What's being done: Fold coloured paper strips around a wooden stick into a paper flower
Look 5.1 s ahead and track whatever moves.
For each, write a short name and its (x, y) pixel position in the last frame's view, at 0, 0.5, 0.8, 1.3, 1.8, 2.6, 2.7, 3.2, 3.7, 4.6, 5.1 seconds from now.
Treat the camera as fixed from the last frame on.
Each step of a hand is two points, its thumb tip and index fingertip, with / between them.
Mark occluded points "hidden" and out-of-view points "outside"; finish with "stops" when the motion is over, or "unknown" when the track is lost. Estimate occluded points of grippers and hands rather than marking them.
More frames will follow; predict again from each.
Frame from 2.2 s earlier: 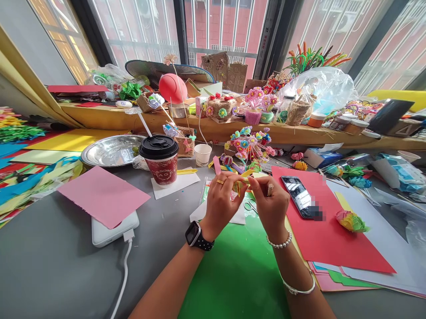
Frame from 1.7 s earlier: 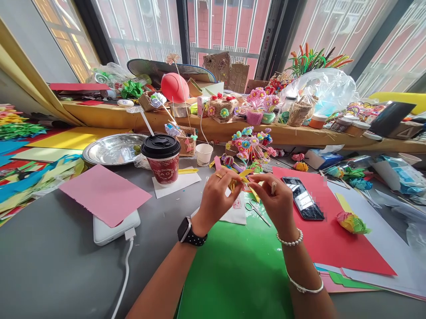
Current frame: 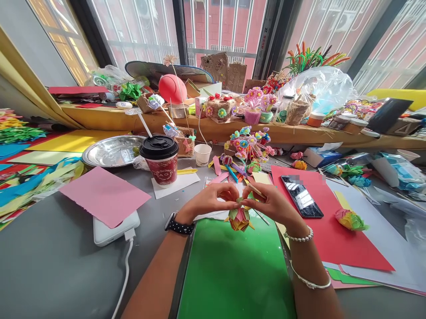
multicoloured paper flower with loose strips: (239, 218) (238, 216) (238, 217) (235, 215) (236, 213) (236, 212) (236, 212) (240, 187) (241, 186) (241, 183) (238, 179)
thin wooden stick: (253, 188) (245, 193) (244, 194) (240, 193) (242, 190) (239, 189) (240, 189) (257, 177) (256, 180) (266, 181) (253, 188)
left hand: (241, 207)/(241, 203) (238, 202)/(238, 201) (238, 203)/(235, 202) (236, 201)/(233, 202) (235, 201)/(235, 198) (236, 200)/(237, 196) (238, 199)/(234, 194) (243, 197)/(239, 178) (247, 199)/(241, 174) (245, 194)/(242, 169) (243, 190)/(238, 167)
right hand: (241, 202)/(245, 203) (240, 200)/(242, 200) (240, 200)/(241, 200) (238, 200)/(241, 199) (239, 199)/(240, 198) (239, 200)/(240, 200) (239, 199)/(237, 197) (250, 182)/(247, 180) (253, 181)/(247, 179) (259, 184)/(250, 172) (254, 190)/(240, 169)

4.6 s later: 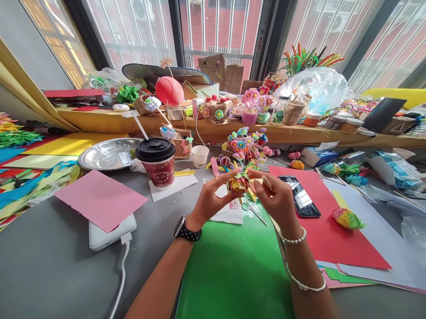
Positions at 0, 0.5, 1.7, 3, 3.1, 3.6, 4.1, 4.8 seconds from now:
thin wooden stick: (262, 182) (249, 189) (245, 189) (246, 195) (247, 195) (248, 199) (251, 206) (251, 200)
left hand: (242, 195)/(239, 170) (240, 191)/(234, 168) (237, 191)/(233, 167) (232, 203)/(236, 176) (233, 203)/(236, 173) (232, 199)/(234, 177) stops
right hand: (256, 185)/(247, 173) (251, 191)/(237, 170) (249, 190)/(234, 171) (238, 197)/(236, 177) (239, 196)/(236, 176) stops

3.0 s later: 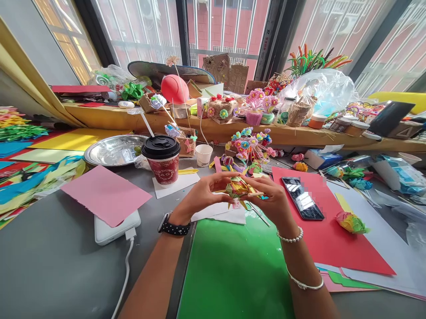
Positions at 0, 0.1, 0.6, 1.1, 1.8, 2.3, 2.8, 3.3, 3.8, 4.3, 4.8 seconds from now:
multicoloured paper flower with loose strips: (238, 188) (238, 187) (238, 188) (238, 187) (239, 187) (238, 186) (236, 187) (236, 182) (239, 170) (229, 171) (233, 182)
thin wooden stick: (250, 195) (252, 195) (252, 199) (255, 205) (256, 200) (257, 191) (258, 191) (272, 184) (271, 183) (261, 180) (268, 191)
left hand: (236, 202)/(241, 175) (237, 202)/(241, 173) (237, 198)/(238, 177) (237, 198)/(239, 177) (238, 198)/(240, 177) (238, 202)/(240, 174) (236, 201)/(238, 178) (235, 195)/(234, 172) (231, 180)/(222, 155) (234, 182)/(229, 165) (237, 190)/(235, 175)
right hand: (242, 197)/(240, 176) (243, 195)/(241, 176) (243, 194)/(239, 176) (244, 194)/(241, 177) (245, 193)/(241, 176) (243, 195)/(244, 175) (244, 194)/(242, 180) (252, 186)/(252, 170) (256, 181)/(255, 180) (253, 184)/(248, 185) (245, 191)/(244, 189)

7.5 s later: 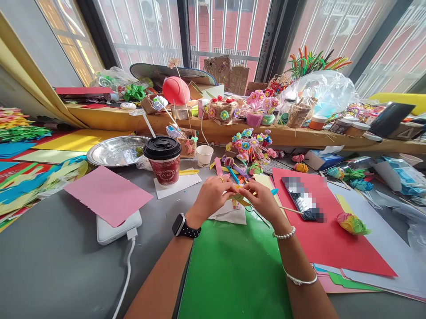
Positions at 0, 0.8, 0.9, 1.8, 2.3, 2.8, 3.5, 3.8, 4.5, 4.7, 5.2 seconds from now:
multicoloured paper flower with loose strips: (238, 197) (239, 199) (240, 199) (238, 198) (238, 196) (236, 182) stops
thin wooden stick: (270, 204) (271, 208) (271, 208) (274, 205) (269, 202) (262, 193) stops
left hand: (233, 192)/(235, 193) (235, 195)/(237, 196) (236, 195)/(238, 196) (235, 195)/(239, 196) (237, 194)/(240, 193) (222, 170)/(229, 175) (228, 176)/(232, 177) (227, 176)/(231, 177) (231, 176)/(234, 179) stops

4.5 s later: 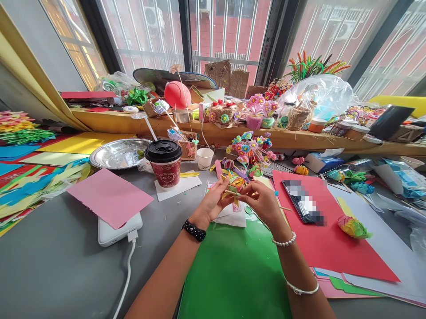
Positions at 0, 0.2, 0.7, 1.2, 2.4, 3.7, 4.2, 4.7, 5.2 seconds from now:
left hand: (231, 178)/(234, 181) (230, 178)/(233, 182) (231, 178)/(234, 182) (231, 179)/(234, 182) (232, 180)/(236, 182) (231, 179)/(234, 188) (233, 182)/(237, 192) (232, 181)/(235, 190) (231, 180)/(233, 189)
right hand: (237, 195)/(241, 196) (238, 193)/(241, 195) (238, 192)/(241, 194) (239, 192)/(243, 194) (237, 194)/(242, 196) (241, 199)/(236, 196) (242, 198)/(238, 206) (239, 199)/(235, 199) (240, 196)/(235, 196)

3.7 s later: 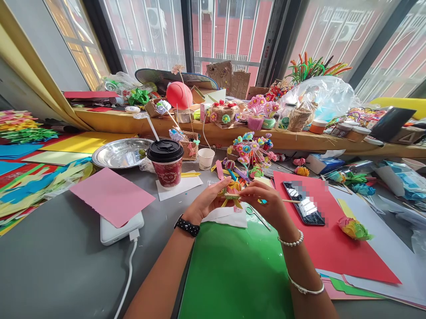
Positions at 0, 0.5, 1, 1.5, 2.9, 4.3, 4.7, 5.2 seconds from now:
multicoloured paper flower with loose strips: (232, 191) (234, 194) (234, 194) (232, 194) (238, 195) (236, 200) (238, 200) (238, 193)
thin wooden stick: (264, 198) (264, 202) (265, 200) (265, 198) (270, 198) (275, 206) (275, 212) (276, 206)
left hand: (233, 179)/(235, 188) (234, 182)/(238, 192) (233, 181)/(236, 190) (232, 180)/(235, 189) (237, 186)/(238, 185) (237, 195)/(242, 196) (238, 195)/(242, 197) (236, 186)/(239, 184)
right hand: (243, 199)/(238, 196) (243, 198)/(239, 206) (241, 199)/(237, 199) (241, 196)/(237, 196) (241, 192)/(242, 194) (239, 193)/(243, 199) (240, 194)/(241, 200) (243, 191)/(243, 195)

